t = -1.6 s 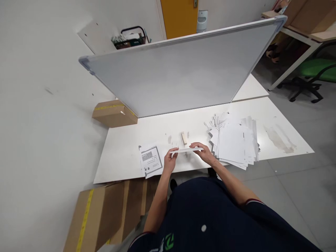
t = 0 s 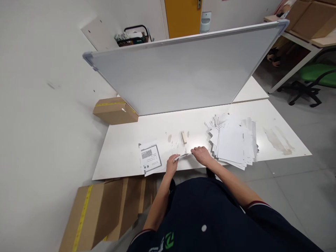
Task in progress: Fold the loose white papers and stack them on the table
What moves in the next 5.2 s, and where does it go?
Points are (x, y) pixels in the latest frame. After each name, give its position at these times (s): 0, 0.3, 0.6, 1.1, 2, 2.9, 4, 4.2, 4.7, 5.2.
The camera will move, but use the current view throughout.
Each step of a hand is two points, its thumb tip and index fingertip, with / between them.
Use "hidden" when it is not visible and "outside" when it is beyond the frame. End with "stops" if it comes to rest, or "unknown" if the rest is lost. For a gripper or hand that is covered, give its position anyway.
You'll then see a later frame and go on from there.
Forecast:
white papers with bordered certificate and round seal: (185, 155) (196, 158) (197, 157) (197, 156) (197, 154) (187, 161) (152, 161) stops
blank white paper sheets: (230, 143) (230, 143) (230, 143) (230, 143) (230, 143) (230, 143) (230, 143) (230, 140) (207, 150) (195, 161)
left hand: (178, 158)/(180, 155) (177, 154)/(177, 151) (178, 154)/(178, 151) (183, 150)/(181, 143) (184, 150)/(184, 142) (182, 160)/(182, 160) (174, 159)/(172, 152) (175, 161)/(173, 154) (189, 154)/(192, 154) (189, 158)/(189, 156)
right hand: (195, 153)/(194, 154) (201, 154)/(201, 154) (203, 155)/(202, 155) (202, 154)/(201, 154) (202, 153)/(202, 152) (193, 159)/(192, 158) (220, 156)/(224, 151) (225, 155)/(224, 152) (206, 159)/(202, 156) (219, 151)/(223, 149)

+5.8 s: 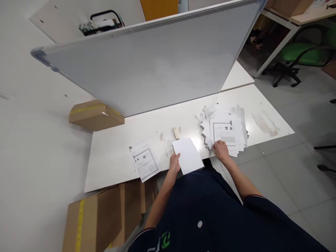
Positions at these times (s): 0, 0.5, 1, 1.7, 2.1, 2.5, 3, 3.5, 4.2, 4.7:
white papers with bordered certificate and bold characters: (223, 132) (184, 145) (183, 148) (180, 146) (180, 145) (179, 145) (180, 148) (177, 151) (181, 149) (191, 152)
left hand: (181, 153)/(181, 150) (179, 149)/(181, 148) (178, 149)/(177, 147) (170, 149)/(170, 147) (170, 149)/(171, 147) (170, 149)/(171, 147) (170, 150)/(172, 149) (171, 155)/(164, 146) (170, 153)/(170, 153) (172, 152)/(170, 150)
right hand: (214, 145)/(214, 146) (184, 165)/(183, 166) (184, 164)/(184, 164) (188, 143)/(187, 142) (188, 142)/(188, 141) (186, 144)/(187, 144) (186, 146)/(185, 145) (189, 146)/(188, 147) (187, 146)/(188, 147) (195, 150)/(195, 151)

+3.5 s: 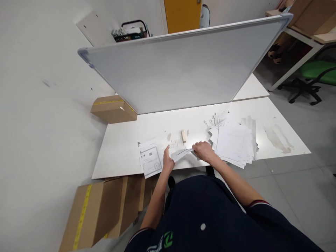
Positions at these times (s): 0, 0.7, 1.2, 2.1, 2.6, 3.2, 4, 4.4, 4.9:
white papers with bordered certificate and bold characters: (183, 153) (187, 152) (196, 156) (195, 156) (196, 155) (196, 152) (191, 159) (159, 157) (152, 158)
left hand: (177, 156)/(171, 146) (176, 154)/(176, 154) (178, 154)/(176, 152) (186, 157)/(185, 155) (186, 156)/(184, 153) (184, 149)/(182, 141) (184, 159)/(184, 161) (152, 159)/(152, 160) (147, 158)/(137, 156)
right hand: (196, 149)/(195, 150) (194, 150)/(195, 151) (201, 156)/(200, 156) (200, 155)/(201, 157) (200, 154)/(200, 155) (201, 151)/(201, 152) (196, 158)/(195, 159) (189, 156)/(190, 158) (221, 151)/(221, 151)

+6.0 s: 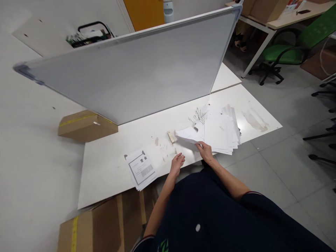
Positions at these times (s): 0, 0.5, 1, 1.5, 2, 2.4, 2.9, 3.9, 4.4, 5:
white papers with square logo: (190, 134) (179, 149) (170, 146) (173, 152) (173, 151) (173, 152) (171, 151) (186, 157) (188, 152) (187, 150)
left hand: (183, 156)/(182, 153) (171, 152)/(170, 147) (165, 154)/(162, 148) (168, 154)/(167, 152) (167, 154)/(167, 152) (166, 153)/(167, 152) (169, 156)/(158, 151) (170, 159)/(169, 156) (171, 161)/(170, 157) (174, 151)/(172, 144)
right hand: (197, 144)/(196, 145) (194, 151)/(192, 149) (186, 144)/(183, 142) (183, 146)/(181, 146) (181, 147)/(180, 147) (181, 148)/(179, 146) (184, 147)/(182, 147) (191, 153)/(190, 153) (192, 149)/(192, 148) (191, 148)/(191, 147)

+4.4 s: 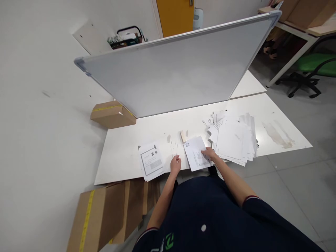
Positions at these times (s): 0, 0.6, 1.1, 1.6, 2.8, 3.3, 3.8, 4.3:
white papers with square logo: (197, 153) (197, 152) (198, 155) (166, 158) (152, 162) stops
plain white paper bundle: (231, 139) (231, 139) (231, 139) (231, 139) (227, 135) (199, 151) (187, 150) (185, 148)
left hand: (180, 159)/(179, 156) (183, 151)/(183, 143) (185, 154)/(181, 152) (161, 160)/(161, 160) (173, 161)/(169, 153) (183, 150)/(186, 150) (179, 152)/(181, 149) (180, 152)/(178, 148)
right hand: (202, 152)/(202, 151) (201, 151)/(201, 150) (203, 154)/(203, 154) (189, 157)/(189, 156) (221, 147)/(221, 145) (207, 148)/(204, 147) (203, 153)/(201, 151) (195, 147)/(193, 147)

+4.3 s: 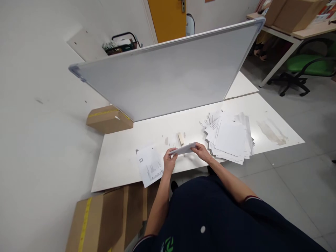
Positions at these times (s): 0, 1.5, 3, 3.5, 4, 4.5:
plain white paper bundle: (183, 149) (181, 151) (195, 156) (195, 154) (196, 159) (163, 161)
left hand: (178, 153)/(176, 149) (174, 155)/(170, 148) (179, 156)/(177, 151) (181, 152)/(181, 143) (182, 155)/(177, 153) (158, 164)/(158, 164)
right hand: (192, 149)/(190, 148) (192, 149)/(191, 149) (199, 155)/(200, 155) (199, 153)/(199, 152) (200, 157)/(200, 156) (184, 160)/(184, 158)

